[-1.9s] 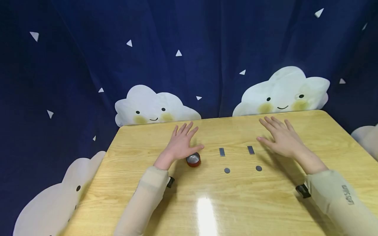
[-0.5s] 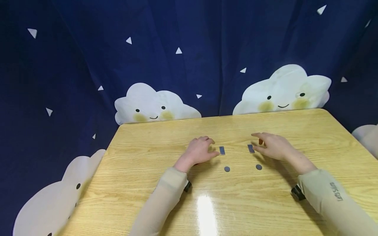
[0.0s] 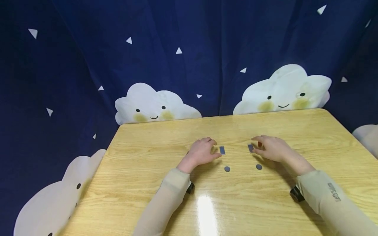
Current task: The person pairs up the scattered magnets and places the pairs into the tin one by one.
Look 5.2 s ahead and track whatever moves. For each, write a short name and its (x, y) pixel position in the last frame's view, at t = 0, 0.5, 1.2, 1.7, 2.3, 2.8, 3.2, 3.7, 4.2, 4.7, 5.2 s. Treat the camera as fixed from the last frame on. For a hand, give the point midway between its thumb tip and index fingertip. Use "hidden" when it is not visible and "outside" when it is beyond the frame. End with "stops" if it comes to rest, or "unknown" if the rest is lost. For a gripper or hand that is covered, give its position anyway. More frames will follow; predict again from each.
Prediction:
gray rectangular magnet: (222, 150) (222, 150) (222, 150) (223, 150) (224, 150) (224, 150) (226, 150) (228, 150) (229, 151) (231, 151) (233, 151)
gray rectangular magnet: (251, 148) (251, 148) (251, 148) (251, 148) (250, 148) (250, 149) (249, 149) (247, 149) (245, 150) (243, 150) (239, 151)
left hand: (220, 149) (222, 150) (223, 153) (223, 152) (224, 153) (225, 153) (225, 153) (227, 153) (229, 153) stops
right hand: (254, 145) (253, 147) (253, 150) (253, 150) (252, 150) (252, 151) (250, 151) (248, 151) (247, 152) (245, 152) (241, 153)

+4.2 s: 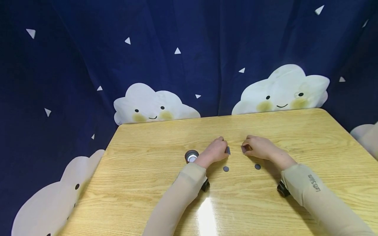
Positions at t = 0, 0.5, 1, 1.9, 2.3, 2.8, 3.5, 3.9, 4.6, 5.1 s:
left hand: (228, 153) (229, 153) (231, 153) (232, 152) (232, 152) (232, 152) (231, 153) (230, 154) (229, 156) (228, 162)
right hand: (245, 152) (243, 152) (240, 153) (240, 153) (240, 153) (240, 153) (241, 153) (243, 155) (248, 158) (251, 162)

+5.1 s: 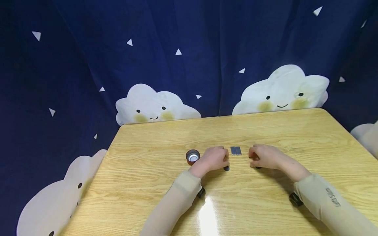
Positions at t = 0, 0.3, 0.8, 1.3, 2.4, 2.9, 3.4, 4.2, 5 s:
gray round magnet: (227, 168) (227, 168) (227, 167) (227, 168) (229, 167) (230, 167) (231, 166) (234, 167) (236, 167)
gray round magnet: (258, 167) (258, 166) (257, 165) (257, 165) (256, 166) (253, 165) (250, 166) (247, 166) (245, 166)
left hand: (228, 161) (229, 164) (229, 167) (228, 168) (230, 167) (231, 167) (231, 167) (234, 166) (235, 166)

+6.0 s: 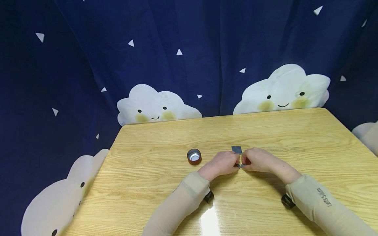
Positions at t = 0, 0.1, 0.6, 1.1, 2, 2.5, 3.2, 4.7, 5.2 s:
left hand: (237, 166) (238, 166) (238, 166) (237, 165) (230, 159) (219, 158) (204, 153) (198, 156) (199, 156)
right hand: (246, 166) (246, 166) (245, 166) (246, 165) (243, 158) (240, 157) (239, 154) (236, 152) (236, 152)

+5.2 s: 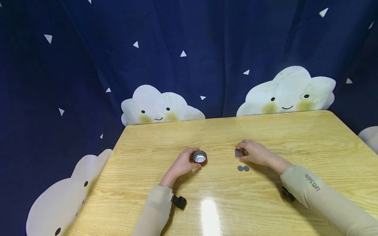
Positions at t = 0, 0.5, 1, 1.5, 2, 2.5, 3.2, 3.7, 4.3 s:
small red round tin: (200, 158) (202, 159) (203, 159) (203, 159) (206, 159) (207, 160) stops
gray rectangular magnet: (237, 153) (237, 154) (237, 156) (237, 155) (232, 154) (226, 154) (217, 157) (214, 161) (213, 161)
gray rectangular magnet: (242, 153) (241, 154) (241, 156) (242, 155) (237, 154) (231, 154) (221, 157) (220, 160) (216, 161)
left hand: (202, 157) (204, 158) (205, 158) (206, 158) (208, 159) (209, 158) (211, 158) stops
right hand: (239, 154) (240, 157) (239, 157) (239, 157) (234, 154) (228, 154) (220, 158) (219, 161) (215, 162)

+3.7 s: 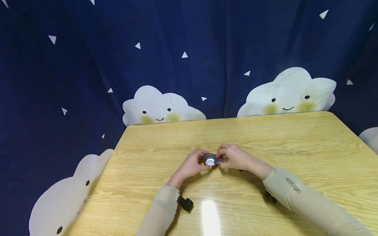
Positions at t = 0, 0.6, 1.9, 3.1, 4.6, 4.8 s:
right hand: (219, 161) (215, 162) (215, 160) (225, 158) (243, 169) (242, 169)

